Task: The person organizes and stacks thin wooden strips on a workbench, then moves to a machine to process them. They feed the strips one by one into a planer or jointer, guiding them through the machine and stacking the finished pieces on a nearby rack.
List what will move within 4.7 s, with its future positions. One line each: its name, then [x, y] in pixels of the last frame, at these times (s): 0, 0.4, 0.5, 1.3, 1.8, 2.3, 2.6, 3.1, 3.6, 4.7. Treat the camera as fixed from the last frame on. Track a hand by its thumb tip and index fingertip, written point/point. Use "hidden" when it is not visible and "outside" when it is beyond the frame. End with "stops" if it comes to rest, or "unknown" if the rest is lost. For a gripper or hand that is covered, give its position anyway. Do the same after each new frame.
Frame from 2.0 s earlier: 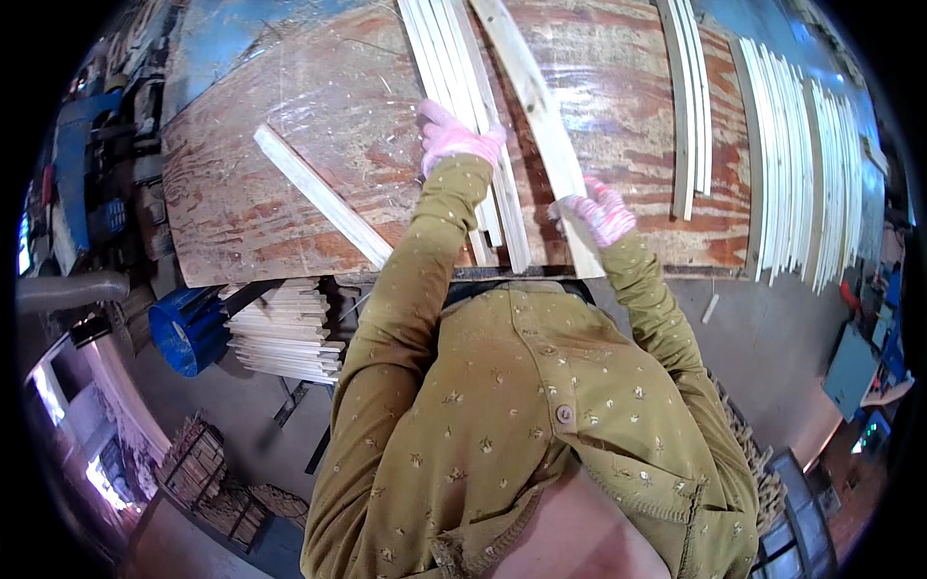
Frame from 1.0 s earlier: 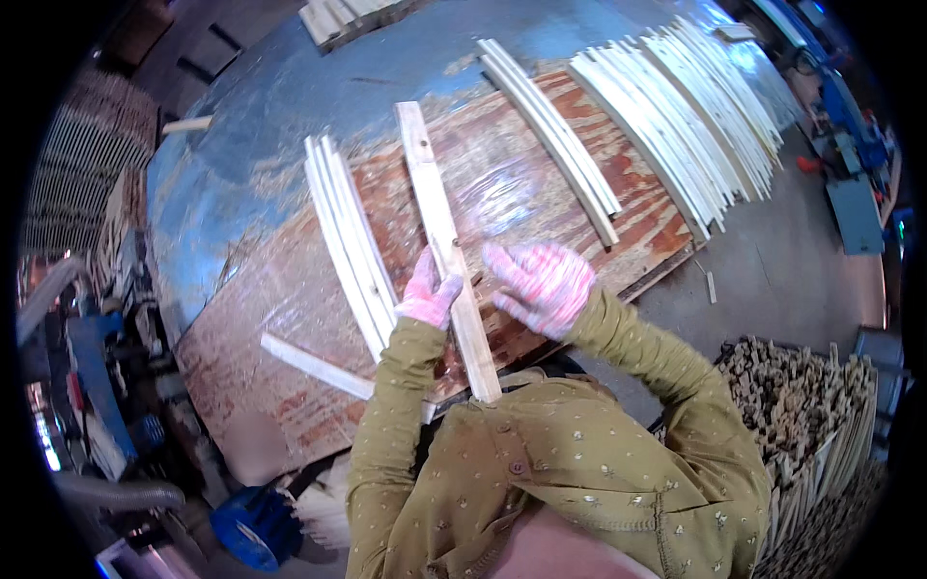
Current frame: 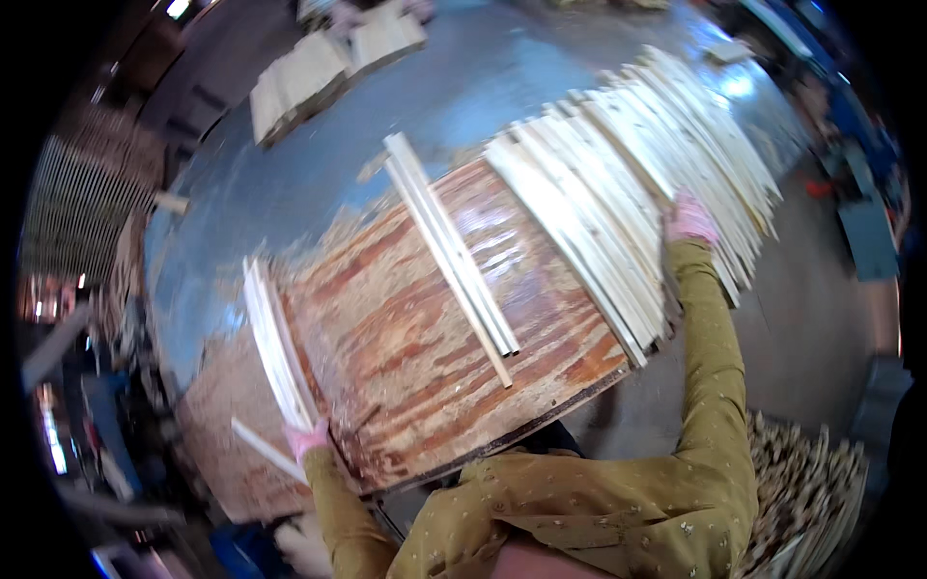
bundle of pale wooden strips: [278, 355] [315, 382] [315, 389] [323, 379] [565, 283] [575, 263] [571, 265] [575, 276] [575, 276] hidden
pair of pale wooden strips: hidden hidden hidden [330, 390] [382, 313] [517, 270] [516, 281] [529, 284] [515, 283] [474, 274]
left hand: [326, 417]/[285, 418] [327, 403]/[350, 380] [327, 408]/[347, 378] [356, 427]/[368, 401] [439, 401]/[443, 360] [554, 328]/[551, 313] [555, 329]/[549, 325] [565, 325]/[568, 324] [545, 301]/[542, 316] [503, 318]/[499, 323]
right hand: [678, 210]/[689, 192] [524, 277]/[508, 263] [417, 374]/[407, 342] [408, 420]/[401, 400] [593, 374]/[603, 332] [590, 355]/[613, 314] [596, 348]/[617, 312] [583, 359]/[593, 326] [597, 342]/[608, 314] [600, 362]/[600, 334]

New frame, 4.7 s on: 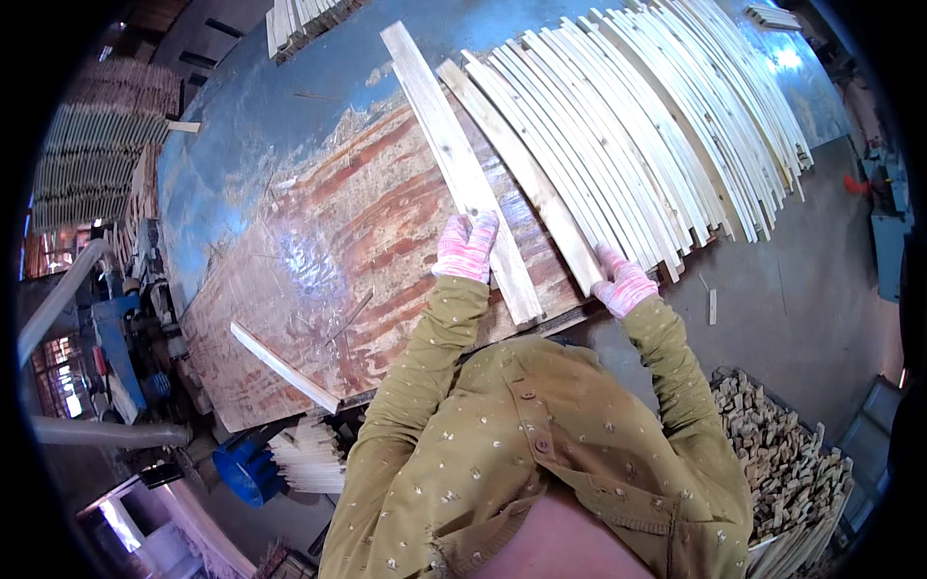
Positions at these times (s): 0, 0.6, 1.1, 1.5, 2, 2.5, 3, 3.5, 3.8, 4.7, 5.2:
pair of pale wooden strips: [463, 174] [529, 188] [537, 175] [537, 175] [537, 175] hidden hidden hidden hidden hidden hidden
bunch of three wooden strips: [452, 153] [452, 153] [452, 153] [439, 165] [410, 212] [409, 203] [401, 212] [398, 215] [385, 219] [427, 203] [504, 151]
knotty wooden strip: hidden hidden hidden hidden hidden hidden hidden [425, 198] [471, 169] [515, 154] hidden
long wooden strip: hidden hidden hidden hidden hidden hidden hidden hidden hidden [489, 189] [541, 145]
left hand: [488, 216]/[486, 223] [537, 222]/[545, 227] [539, 210]/[499, 191] [446, 207]/[445, 196] [427, 247]/[456, 236] [451, 270]/[449, 256] [433, 258]/[439, 249] [412, 253]/[441, 238] [390, 255]/[429, 236] [460, 246]/[465, 245] [555, 233]/[525, 207]
right hand: [596, 279]/[598, 250] [691, 255]/[691, 251] [716, 233]/[730, 235] [732, 208]/[764, 188] [448, 223]/[448, 210] [413, 243]/[452, 195] [439, 249]/[451, 223] [450, 230]/[454, 217] [512, 217]/[521, 196] [531, 225]/[507, 234] [623, 257]/[557, 231]

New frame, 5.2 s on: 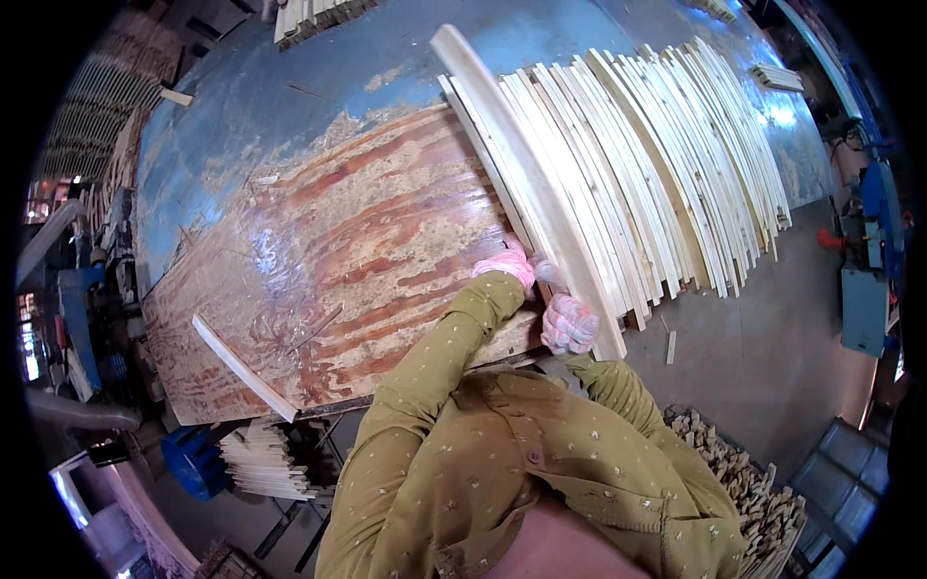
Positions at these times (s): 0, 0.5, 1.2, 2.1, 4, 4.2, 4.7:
short wooden strip: [240, 369] [233, 377] [250, 325] [652, 172] [729, 216] [633, 196] [443, 226]
long wooden strip: [542, 188] [517, 167] [440, 228] [795, 280] [731, 141] [734, 140] [752, 133]
left hand: [533, 270]/[506, 239] [283, 392]/[269, 404] [300, 359]/[326, 339] [591, 314]/[609, 296] [722, 300]/[707, 312] [638, 291]/[618, 313] [484, 306]/[475, 322]
right hand: [601, 308]/[543, 276] [602, 269]/[535, 250] [565, 317]/[486, 310] [770, 335]/[759, 315] [759, 171]/[755, 155] [752, 178]/[740, 165] [768, 171]/[757, 164]

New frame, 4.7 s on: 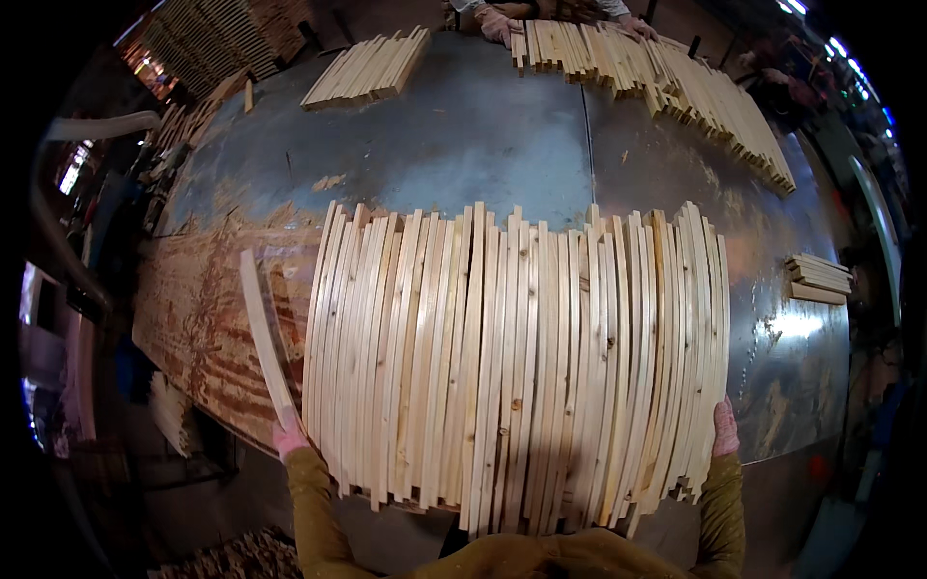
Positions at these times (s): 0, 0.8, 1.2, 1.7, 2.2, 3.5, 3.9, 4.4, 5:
short wooden strip: [262, 336] [294, 248] [285, 322] [282, 368] [283, 311] [233, 254] [319, 237] [368, 174] [362, 201]
wide row of wooden strips: [519, 362] [518, 325] [515, 347] [530, 348] [531, 337] [514, 262] [480, 267] [477, 240] [475, 220]
left hand: [286, 408]/[287, 416] [300, 320]/[294, 332] [291, 400]/[293, 396] [317, 451]/[311, 448] [325, 413]/[317, 410] [272, 376]/[270, 370] [285, 299]/[292, 301] [332, 237]/[337, 237] [310, 267]/[315, 263]
right hand: [720, 405]/[714, 390] [719, 374]/[719, 361] [709, 456]/[706, 445] [695, 484]/[702, 469] [700, 442]/[706, 437] [712, 394]/[723, 383] [460, 437]/[457, 417] [458, 372]/[469, 377] [397, 333]/[409, 313]

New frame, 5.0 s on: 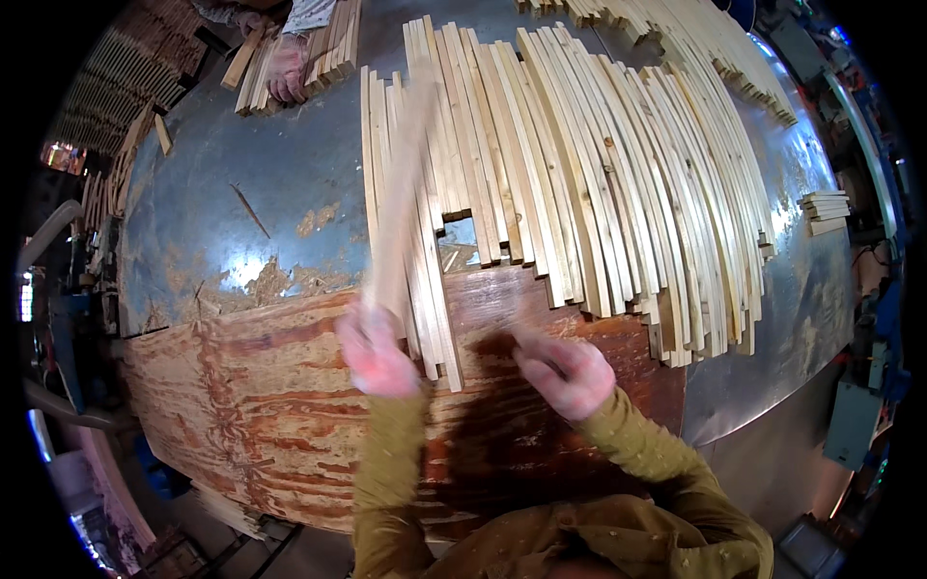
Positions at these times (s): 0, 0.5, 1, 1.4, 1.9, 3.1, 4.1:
short wooden strip: [400, 195] [361, 220] [366, 241] [342, 244] [211, 215] [320, 408] [244, 571]
wide row of wooden strips: [579, 188] [538, 176] [528, 202] [530, 188] [565, 187] stops
pale wooden strip: hidden hidden hidden [480, 149] [480, 121] [331, 418] [265, 573]
left hand: [368, 309]/[364, 299] [506, 322]/[534, 304] [506, 297]/[497, 280] [461, 300]/[472, 275] [294, 288]/[292, 281] [383, 481]/[387, 448] [249, 573]/[242, 567]
right hand: [533, 350]/[530, 320] [471, 100]/[476, 65] [523, 243]/[470, 174] [510, 219]/[489, 173] [504, 152]/[520, 119] [364, 461]/[353, 443] outside/[286, 571]

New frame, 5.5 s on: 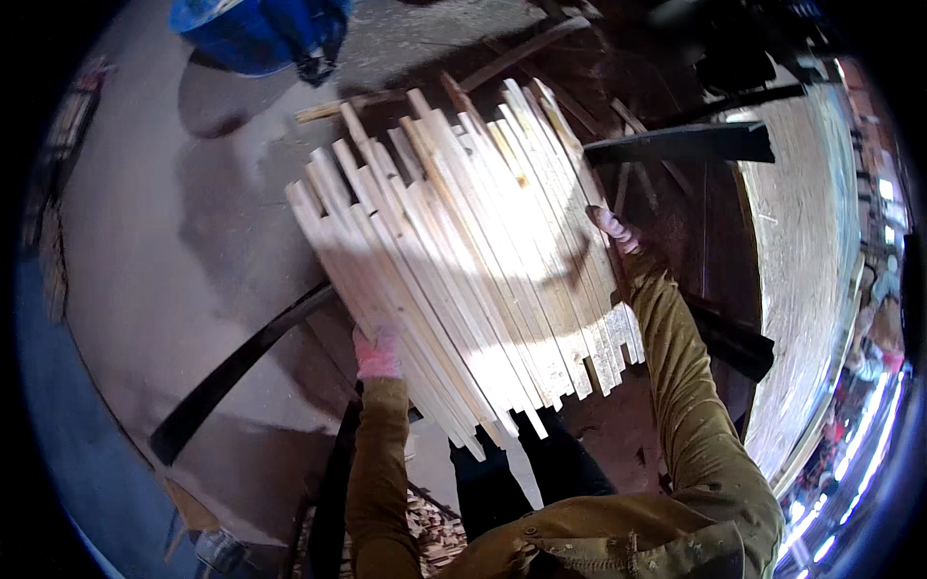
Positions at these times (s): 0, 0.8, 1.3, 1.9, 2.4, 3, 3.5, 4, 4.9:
left hand: [380, 321]/[374, 312] [361, 329]/[342, 318] [433, 534]/[441, 498] [236, 479]/[230, 472] [152, 249]/[166, 250] [115, 302]/[116, 298] [92, 222]/[90, 225] [105, 172]/[107, 177] unknown
right hand: [604, 204]/[606, 184] [573, 213]/[591, 182] [452, 459]/[475, 394] outside/[261, 554] [309, 540]/[326, 524] [231, 195]/[232, 210] [381, 285]/[384, 287] [268, 222]/[288, 245] unknown

